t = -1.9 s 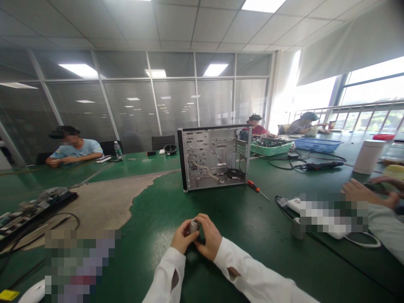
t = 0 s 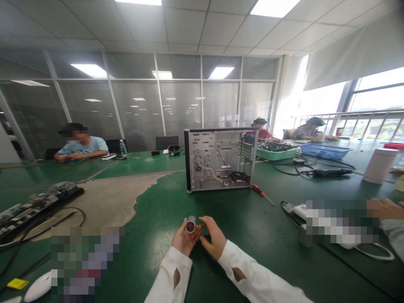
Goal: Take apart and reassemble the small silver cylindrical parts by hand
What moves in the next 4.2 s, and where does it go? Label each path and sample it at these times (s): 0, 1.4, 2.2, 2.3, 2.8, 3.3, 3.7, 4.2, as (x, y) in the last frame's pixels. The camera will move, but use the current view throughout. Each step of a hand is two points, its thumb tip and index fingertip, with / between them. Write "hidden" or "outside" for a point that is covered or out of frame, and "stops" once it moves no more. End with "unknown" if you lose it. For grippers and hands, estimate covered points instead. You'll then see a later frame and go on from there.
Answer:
silver metal cylinder: (191, 225) (199, 229) (199, 228) (197, 227) (190, 225) (191, 225) (192, 225) (196, 236)
tiny metal insert: hidden hidden (207, 218) (208, 221) (210, 229) stops
left hand: (188, 218)/(194, 222) (202, 237)/(203, 225) (201, 237)/(201, 224) (198, 235)/(198, 223) (189, 232)/(190, 218) (185, 231)/(187, 217) (186, 231)/(189, 219) (192, 234)/(195, 221)
right hand: (205, 239)/(199, 219) (204, 229)/(202, 225) (208, 220)/(207, 219) (209, 222)/(208, 221) (217, 231)/(211, 227) (222, 229)/(214, 224) (222, 229)/(213, 221) (204, 249)/(197, 233)

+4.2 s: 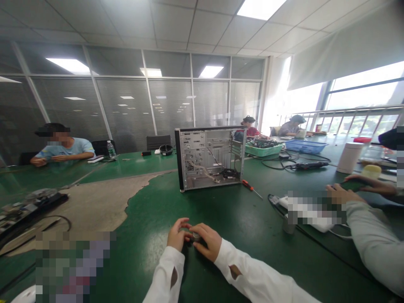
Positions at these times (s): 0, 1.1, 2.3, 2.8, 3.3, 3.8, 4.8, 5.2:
silver metal cylinder: (189, 235) (328, 247) stops
silver metal cylinder: (288, 224) (288, 224) (288, 224) (288, 224) (288, 224) (254, 224) (194, 225) (191, 223)
left hand: (186, 234)/(188, 220) (185, 231)/(188, 221) (184, 230)/(187, 220) (184, 231)/(187, 221) (184, 231)/(187, 221) (185, 231)/(187, 221) (183, 230)/(184, 220) (193, 228)/(191, 218)
right hand: (198, 246)/(190, 231) (253, 260)/(241, 241) (319, 233)/(318, 230) unknown

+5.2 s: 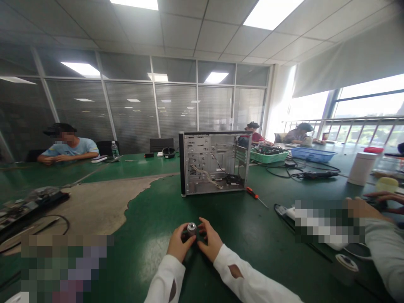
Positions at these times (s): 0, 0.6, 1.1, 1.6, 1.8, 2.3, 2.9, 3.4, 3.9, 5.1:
silver metal cylinder: (192, 231) (193, 230) (192, 231) (190, 228) (192, 232) (186, 229) (189, 235) (190, 237) (193, 242) (192, 241)
left hand: (194, 236)/(192, 224) (194, 234)/(192, 224) (193, 237)/(190, 221) (192, 234)/(192, 222) (192, 232)/(188, 219) (184, 228)/(183, 218) (187, 232)/(191, 224) (188, 234)/(194, 222) (191, 230)/(196, 227) (193, 230)/(191, 225)
right hand: (202, 243)/(200, 219) (203, 243)/(199, 217) (202, 244)/(199, 219) (202, 245)/(198, 220) (201, 245)/(197, 220) (199, 248)/(196, 222) (196, 250)/(196, 221) (198, 254)/(196, 222) (199, 252)/(197, 223) (196, 255)/(197, 223)

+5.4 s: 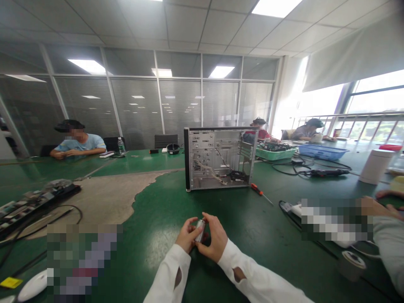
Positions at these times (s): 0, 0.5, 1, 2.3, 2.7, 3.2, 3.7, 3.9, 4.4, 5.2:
left hand: (201, 227)/(197, 219) (195, 222)/(196, 219) (201, 223)/(200, 219) (196, 223)/(200, 223) (200, 225)/(203, 225) (196, 225)/(206, 227) (202, 232)/(204, 227) (201, 231)/(200, 223) (199, 230)/(196, 218) (201, 227)/(194, 214)

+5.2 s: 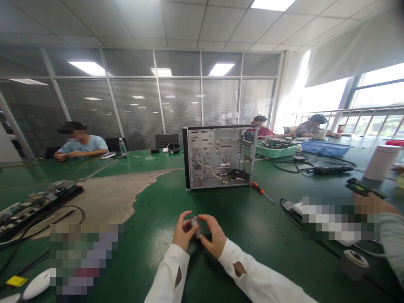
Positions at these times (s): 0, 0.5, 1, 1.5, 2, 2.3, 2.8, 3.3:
silver metal cylinder: (195, 226) (182, 220) (187, 220) (199, 227) (200, 226) (191, 223) stops
tiny metal insert: hidden hidden hidden hidden (203, 216) (205, 222) (207, 226) (207, 226)
left hand: (199, 227)/(193, 214) (178, 215)/(183, 216) (193, 222)/(185, 211) (203, 235)/(203, 222) (203, 235)/(202, 223) (194, 227)/(191, 217) (189, 234)/(189, 216) (184, 234)/(189, 217)
right hand: (205, 237)/(200, 218) (204, 237)/(199, 217) (204, 231)/(200, 218) (204, 226)/(200, 222) (206, 219)/(202, 218) (207, 224)/(206, 224) (215, 228)/(208, 217) (218, 226)/(209, 220)

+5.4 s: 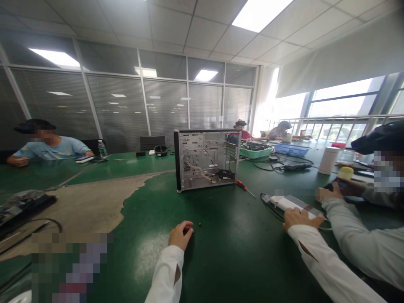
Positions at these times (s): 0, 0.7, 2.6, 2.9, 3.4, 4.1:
silver metal cylinder: (313, 237) (313, 237) hidden hidden (314, 236) (201, 225)
left hand: (191, 229)/(193, 225) (192, 230)/(193, 225) (191, 230)/(193, 226) (191, 230)/(193, 226) (191, 230)/(193, 226) (189, 229)/(188, 218)

